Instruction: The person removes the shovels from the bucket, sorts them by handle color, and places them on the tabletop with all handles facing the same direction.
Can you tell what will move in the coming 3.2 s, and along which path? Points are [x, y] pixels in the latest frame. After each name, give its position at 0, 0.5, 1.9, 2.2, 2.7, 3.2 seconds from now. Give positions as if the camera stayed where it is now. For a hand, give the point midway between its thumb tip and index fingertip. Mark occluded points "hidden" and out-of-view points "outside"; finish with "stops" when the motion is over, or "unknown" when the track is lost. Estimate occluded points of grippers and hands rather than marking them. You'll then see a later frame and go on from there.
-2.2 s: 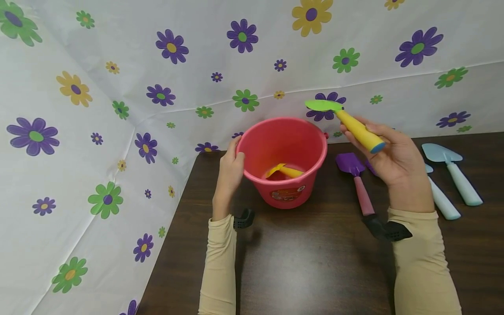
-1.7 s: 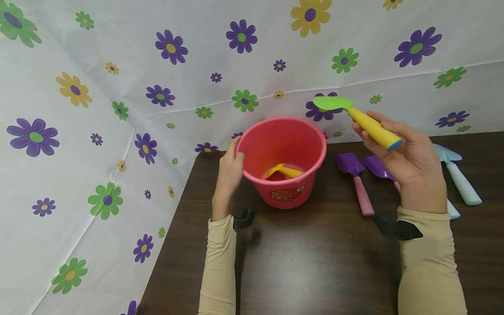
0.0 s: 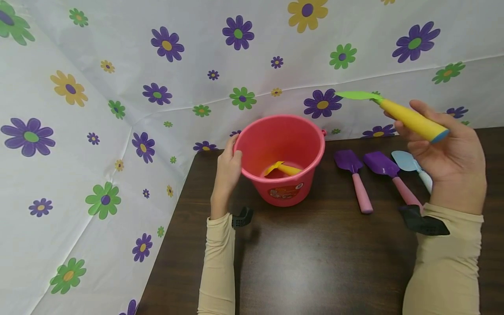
green shovel with yellow handle: [392, 108] [415, 108] [450, 111] [461, 113] [468, 116] hidden
right hand: [426, 106] [450, 105] [491, 114] [502, 115] outside unknown

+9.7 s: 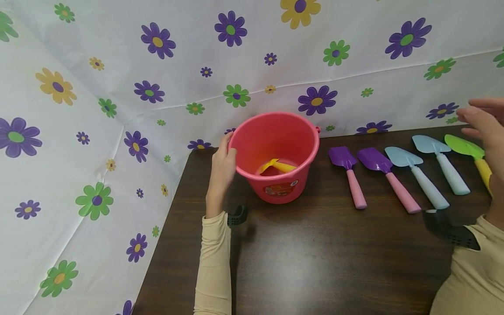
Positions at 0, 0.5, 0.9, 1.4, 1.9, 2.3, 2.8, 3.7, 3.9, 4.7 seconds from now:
right hand: [476, 101] [420, 105] [400, 112] [370, 122] [351, 128] [335, 135] [313, 132] [269, 145] [265, 147] [266, 159]

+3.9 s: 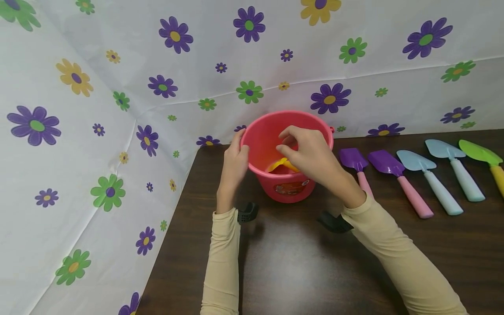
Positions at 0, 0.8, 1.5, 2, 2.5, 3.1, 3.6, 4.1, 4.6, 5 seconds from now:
yellow shovel with yellow handle: [287, 163] [287, 163] [281, 162] [279, 163] [278, 163] [276, 165] [276, 165] [275, 162] [273, 154] [274, 149]
right hand: [279, 144] [279, 156] [285, 164] [285, 166] [284, 167] [280, 167] [275, 164] [275, 155] [278, 143] [281, 137]

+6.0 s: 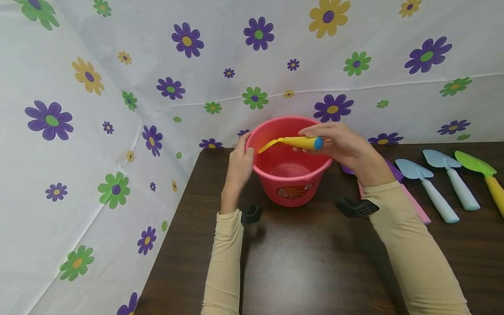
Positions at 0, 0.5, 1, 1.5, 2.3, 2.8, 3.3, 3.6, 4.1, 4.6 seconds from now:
yellow shovel with yellow handle: [289, 141] [298, 138] [311, 133] [331, 132] [362, 125] [366, 127] [364, 129] [361, 132] [355, 140] [351, 147]
right hand: [303, 132] [316, 128] [336, 124] [362, 128] [399, 128] [398, 131] [393, 131] [388, 136] [377, 143] [370, 151]

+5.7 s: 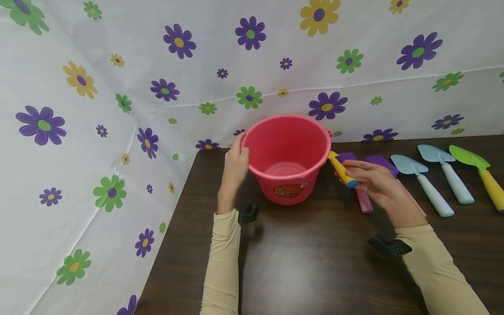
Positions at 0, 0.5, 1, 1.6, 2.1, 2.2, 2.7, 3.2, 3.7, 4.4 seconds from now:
yellow shovel with yellow handle: [335, 163] [334, 167] [334, 171] [334, 175] [333, 178] stops
right hand: [347, 165] [343, 171] [344, 176] [340, 181] [338, 186] stops

